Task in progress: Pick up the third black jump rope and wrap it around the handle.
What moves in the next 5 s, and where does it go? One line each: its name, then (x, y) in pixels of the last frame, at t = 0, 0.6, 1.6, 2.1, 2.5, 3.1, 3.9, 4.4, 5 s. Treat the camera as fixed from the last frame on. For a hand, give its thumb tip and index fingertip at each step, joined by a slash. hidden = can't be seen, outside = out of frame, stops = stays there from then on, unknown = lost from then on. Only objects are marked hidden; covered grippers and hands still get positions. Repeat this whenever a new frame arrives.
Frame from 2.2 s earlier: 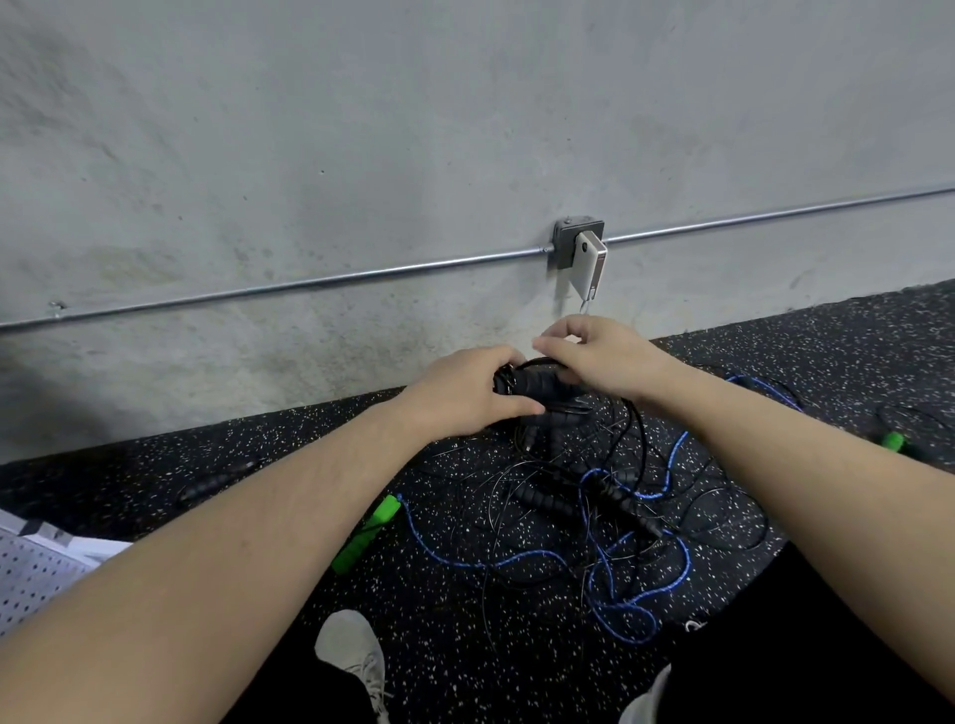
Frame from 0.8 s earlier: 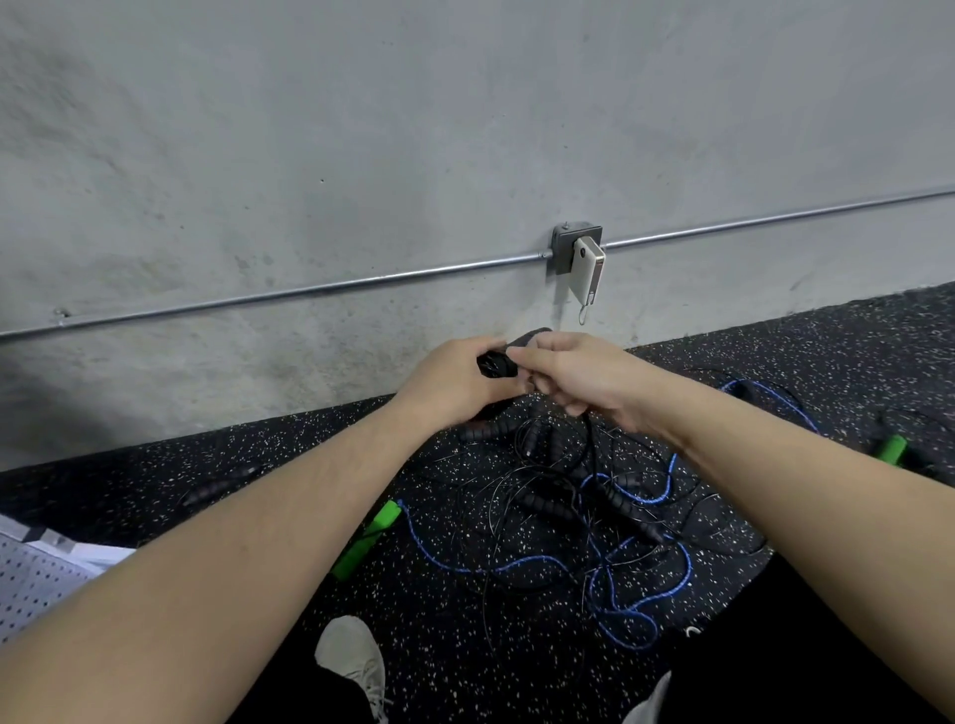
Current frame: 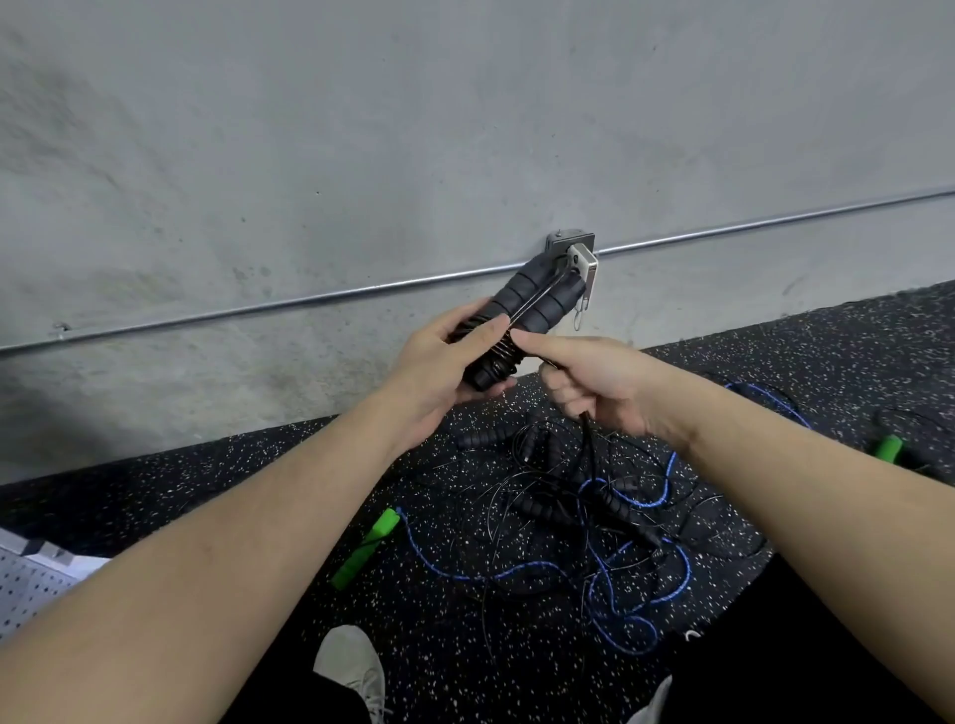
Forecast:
black jump rope with foam handles: (519, 316) (522, 325) (486, 303) (528, 344) (545, 442) (537, 407) (522, 339) (515, 326) (490, 313)
left hand: (512, 323)/(504, 310) (505, 308)/(523, 347) (470, 307)/(495, 329) (506, 347)/(511, 363) (534, 426)/(520, 410) (530, 398)/(532, 385) (515, 347)/(514, 341) (507, 323)/(513, 345) (479, 313)/(507, 337)
right hand: (509, 336)/(525, 360) (509, 332)/(529, 359) (535, 347)/(555, 387) (552, 367)/(574, 386) (531, 396)/(545, 395) (532, 375)/(545, 372) (525, 334)/(544, 372) (527, 338)/(545, 375) (540, 352)/(586, 378)

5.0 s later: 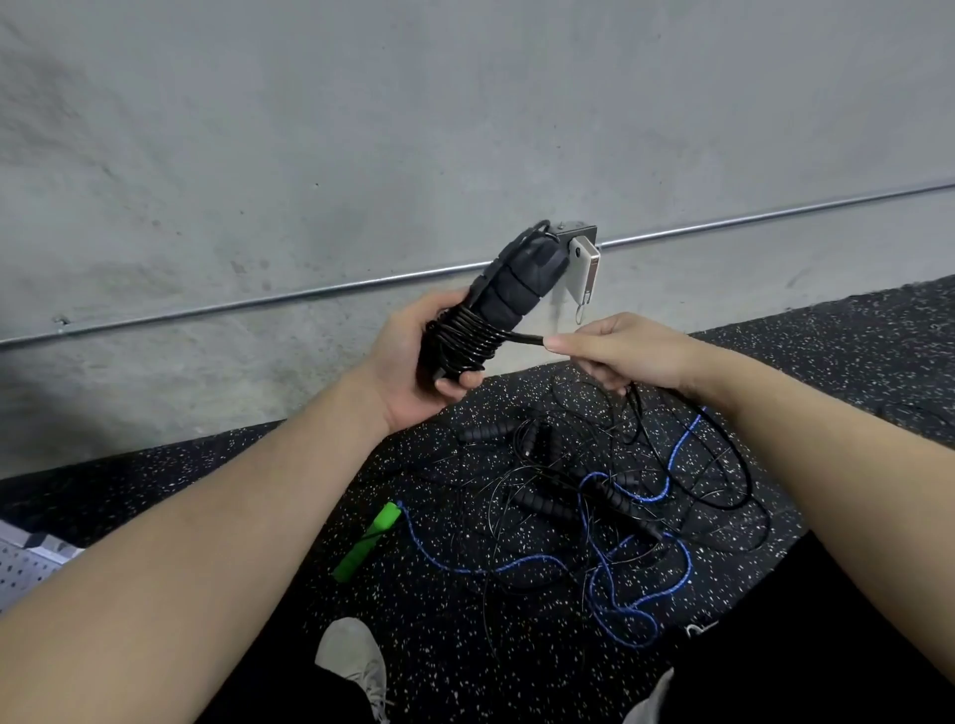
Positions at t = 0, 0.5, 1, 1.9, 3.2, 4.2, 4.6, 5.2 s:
black jump rope with foam handles: (491, 306) (547, 435) (548, 422) (495, 353) (458, 304) (539, 425) (515, 389) (495, 354)
left hand: (479, 305)/(508, 330) (540, 423)/(524, 408) (546, 428)/(542, 400) (498, 319)/(503, 320) (447, 289)/(460, 309) (537, 439)/(531, 407) (523, 399)/(522, 356) (501, 360)/(493, 322)
right hand: (542, 345)/(588, 372) (552, 397)/(558, 391) (535, 393)/(534, 384) (552, 415)/(561, 375) (536, 336)/(548, 377) (528, 398)/(535, 389) (554, 316)/(542, 291) (575, 277)/(550, 303)

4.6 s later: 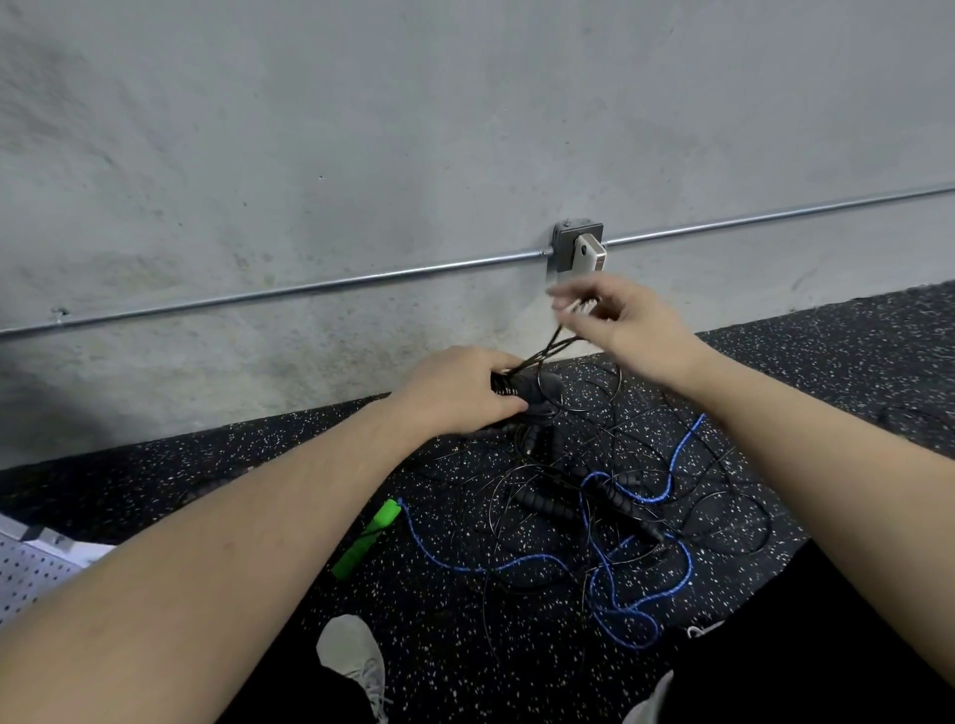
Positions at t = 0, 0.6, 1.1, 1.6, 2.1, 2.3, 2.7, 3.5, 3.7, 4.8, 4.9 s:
black jump rope with foam handles: (522, 388) (502, 353) (503, 351) (511, 359) (485, 361) (486, 351) (514, 363) (453, 347) (433, 346) (494, 324) (499, 321)
left hand: (530, 398)/(529, 355) (508, 358)/(500, 320) (504, 351)/(509, 311) (513, 359)/(523, 322) (491, 346)/(496, 310) (495, 339)/(501, 300) (519, 360)/(531, 331) (455, 319)/(457, 301) (437, 316)/(438, 298) (487, 306)/(494, 310) (487, 308)/(498, 314)
right hand: (563, 315)/(552, 289) (586, 275)/(560, 301) (602, 301)/(585, 298) (538, 348)/(515, 328) (586, 277)/(582, 297) (572, 290)/(561, 299) (547, 357)/(531, 348) (572, 334)/(570, 352) (579, 349)/(589, 358) (540, 341)/(526, 368) (543, 342)/(535, 365)

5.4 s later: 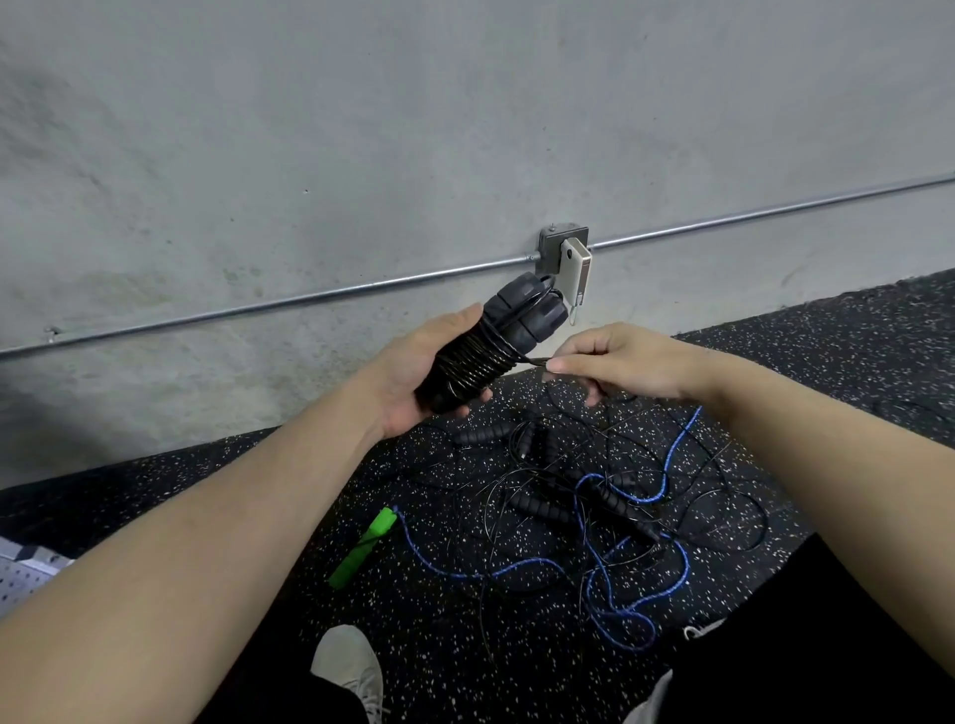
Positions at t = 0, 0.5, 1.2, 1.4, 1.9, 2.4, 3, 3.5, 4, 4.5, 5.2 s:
black jump rope with foam handles: (489, 345) (518, 397) (508, 387) (503, 386) (507, 361) (512, 355) (504, 375) (502, 387) (509, 377) (502, 350) (522, 378)
left hand: (483, 313)/(498, 338) (514, 408)/(526, 357) (524, 391)/(526, 357) (509, 371)/(518, 323) (511, 350)/(524, 300) (533, 352)/(533, 313) (520, 345)/(524, 313) (524, 346)/(527, 320) (539, 358)/(539, 335) (532, 367)/(509, 317) (533, 407)/(525, 340)
right hand: (548, 361)/(550, 380) (543, 372)/(560, 381) (522, 353)/(523, 346) (537, 334)/(516, 330) (536, 323)/(543, 315) (545, 337)/(553, 335) (537, 334)/(540, 324) (536, 330)/(553, 317) (541, 296)/(563, 279) (531, 322)/(539, 310) (559, 318)/(564, 302)

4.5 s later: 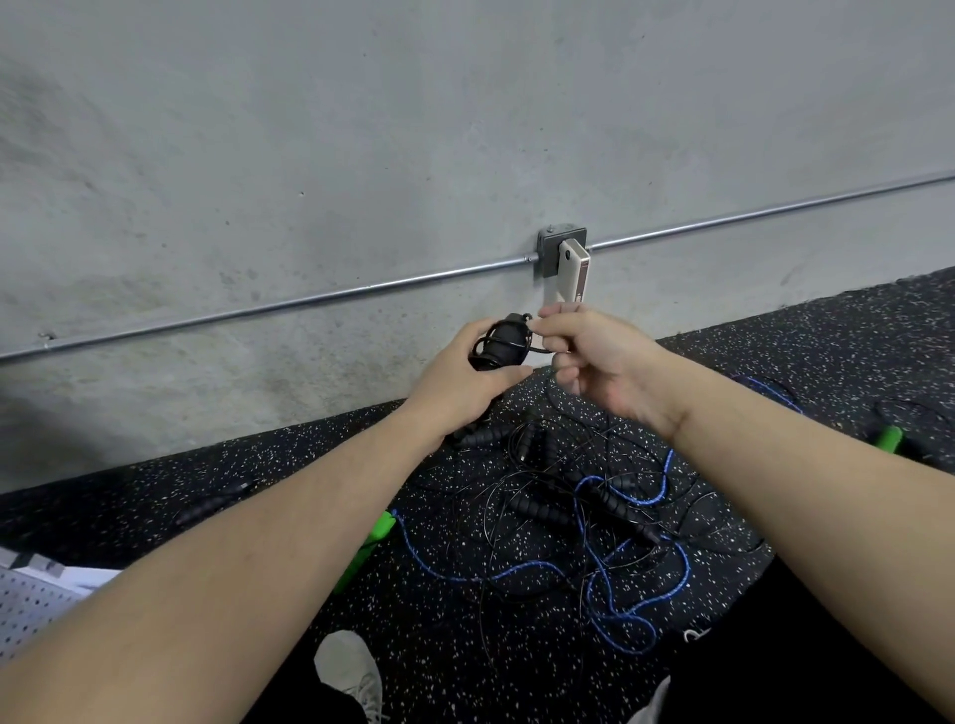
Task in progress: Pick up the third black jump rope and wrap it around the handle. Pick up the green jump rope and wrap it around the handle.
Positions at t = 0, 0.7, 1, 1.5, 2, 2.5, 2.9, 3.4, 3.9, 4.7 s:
black jump rope with foam handles: (500, 354) (520, 381) (495, 381) (366, 416) (288, 517) (276, 577) (304, 575) (270, 588) (270, 588) hidden
green-handled jump rope with blue cord: (367, 548) (367, 548) (367, 548) (367, 548) (367, 548) (367, 548) (367, 548) (368, 538) (386, 519) (421, 401)
left hand: (530, 371)/(506, 320) (531, 411)/(523, 343) (521, 383)/(510, 360) (393, 412)/(379, 391) (308, 529)/(279, 506) (285, 588)/(265, 552) (310, 576)/(310, 550) (361, 573)/(355, 548) (362, 545)/(367, 522) (408, 413)/(411, 406)
right hand: (528, 326)/(537, 313) (556, 321)/(562, 305) (573, 314)/(568, 313) (423, 404)/(413, 406) (339, 500)/(334, 507) (349, 544)/(346, 551) (365, 535)/(360, 543) (401, 530)/(395, 538) (423, 517)/(418, 524) (469, 418)/(466, 402)

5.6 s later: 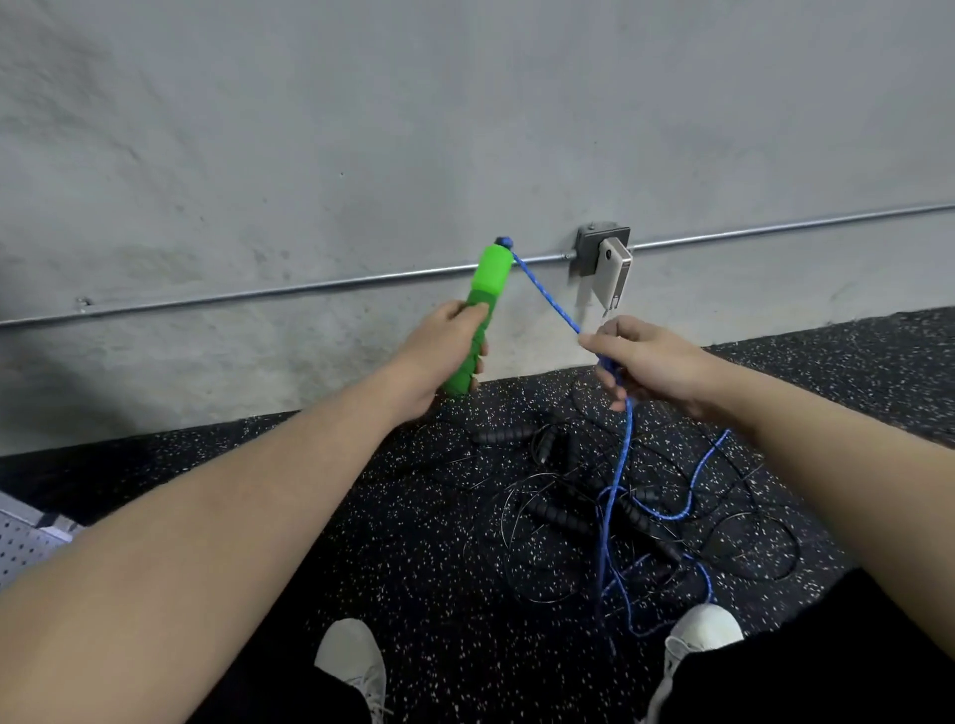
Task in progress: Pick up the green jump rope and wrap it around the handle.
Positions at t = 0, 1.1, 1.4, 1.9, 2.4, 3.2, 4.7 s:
green-handled jump rope with blue cord: (480, 311) (516, 333) (504, 325) (517, 333) (442, 332) (510, 340) (501, 357)
left hand: (481, 307)/(487, 321) (524, 358)/(520, 373) (514, 340)/(505, 365) (520, 353)/(514, 366) (455, 346)/(447, 357) (509, 364)/(514, 377) (529, 392)/(522, 369)
right hand: (578, 340)/(598, 354) (528, 350)/(546, 358) (531, 339)/(556, 354) (526, 346)/(536, 359) (550, 330)/(569, 350) (511, 365)/(518, 366) (573, 373)/(591, 380)

